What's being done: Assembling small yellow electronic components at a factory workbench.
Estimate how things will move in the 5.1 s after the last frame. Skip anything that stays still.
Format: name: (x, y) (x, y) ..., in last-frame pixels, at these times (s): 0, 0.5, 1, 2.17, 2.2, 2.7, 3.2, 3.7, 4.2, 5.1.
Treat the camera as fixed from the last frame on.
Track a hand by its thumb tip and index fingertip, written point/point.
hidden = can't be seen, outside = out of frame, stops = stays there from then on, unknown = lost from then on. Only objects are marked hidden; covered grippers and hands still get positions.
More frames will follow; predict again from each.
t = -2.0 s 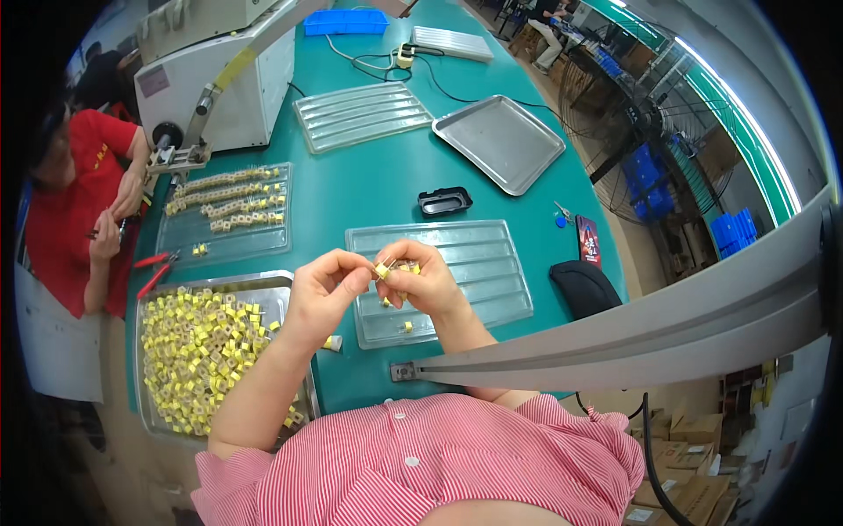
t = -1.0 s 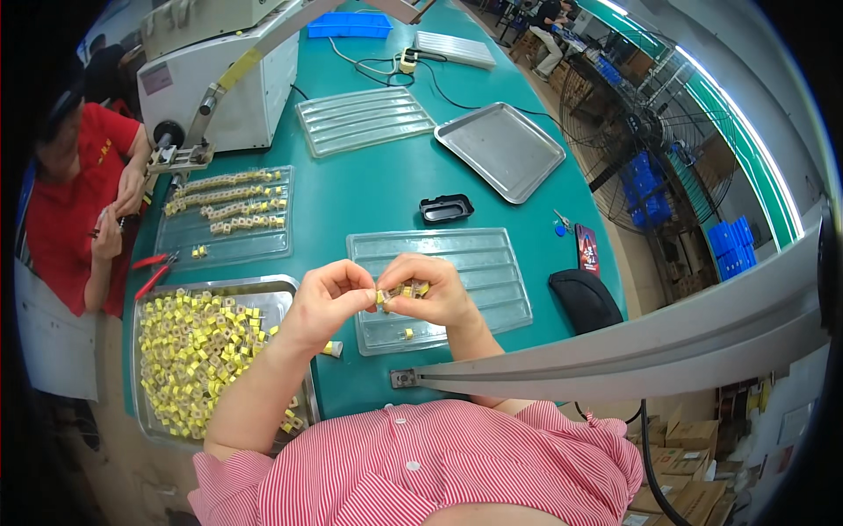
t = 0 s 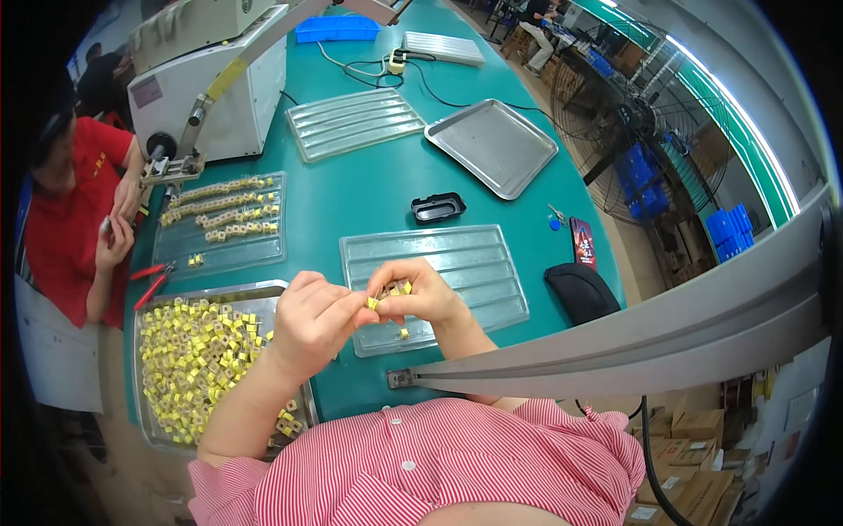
handful of small yellow components: (396, 288) (394, 288) (396, 289) (397, 261) (397, 261) (404, 249) (399, 259) (388, 271) (384, 277) (385, 284)
small yellow component: (371, 302) (366, 301) (366, 302) hidden hidden (208, 255) stops
left hand: (373, 316)/(361, 298) (361, 302)/(355, 297) (362, 306)/(358, 300) (211, 246)/(208, 253) (210, 246)/(204, 253) (368, 310)/(363, 295) (367, 317)/(367, 307) (363, 316)/(370, 307) (344, 288)/(353, 251) (359, 293)/(356, 276)
right hand: (379, 306)/(372, 297) (371, 303)/(367, 296) (372, 307)/(369, 298) (409, 223)/(384, 241) (410, 223)/(385, 239) (423, 217)/(394, 230) (412, 224)/(390, 237) (389, 243)/(378, 242) (364, 268)/(359, 266) (374, 271)/(364, 268)

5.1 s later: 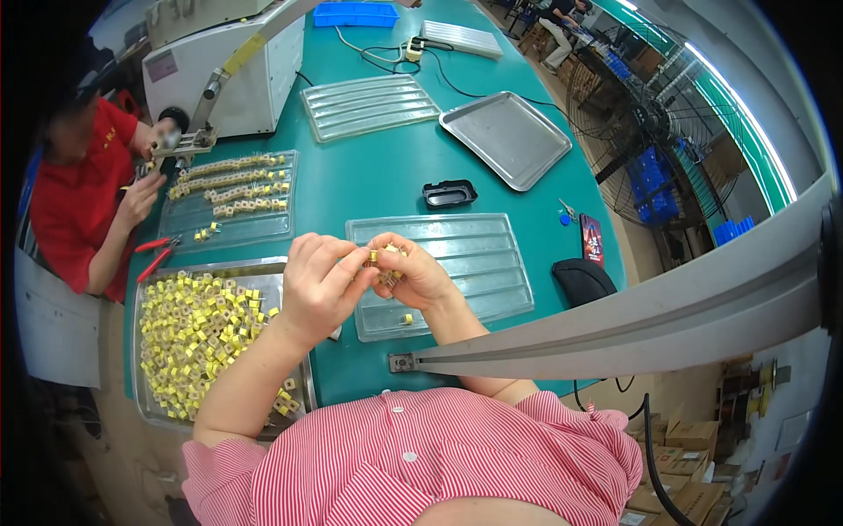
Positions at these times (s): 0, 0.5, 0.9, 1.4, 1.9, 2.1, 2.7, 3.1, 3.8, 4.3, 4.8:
handful of small yellow components: (393, 264) (394, 257) (394, 257) (399, 257) (402, 259) (401, 259) (398, 256) (399, 260) (404, 263) (408, 268) (410, 270)
small yellow component: (373, 256) (369, 261) (369, 260) (373, 263) (376, 266) (375, 266) (377, 259) (382, 269) (391, 275) (397, 283) (396, 287)
left hand: (366, 272)/(364, 253) (357, 264)/(359, 254) (362, 263)/(362, 250) (369, 269)/(365, 252) (371, 273)/(368, 260) (370, 272)/(366, 261) (373, 279)/(365, 262) (376, 282)/(367, 269) (375, 279)/(375, 274) (383, 288)/(378, 280) (385, 291)/(381, 282)
right hand: (382, 251)/(372, 248) (375, 257)/(369, 252) (375, 258)/(370, 254) (381, 261)/(375, 255) (381, 265)/(376, 261) (380, 267)/(375, 261) (387, 254)/(376, 253) (391, 261)/(379, 259) (392, 274)/(384, 266) (398, 282)/(391, 276) (401, 288)/(391, 280)

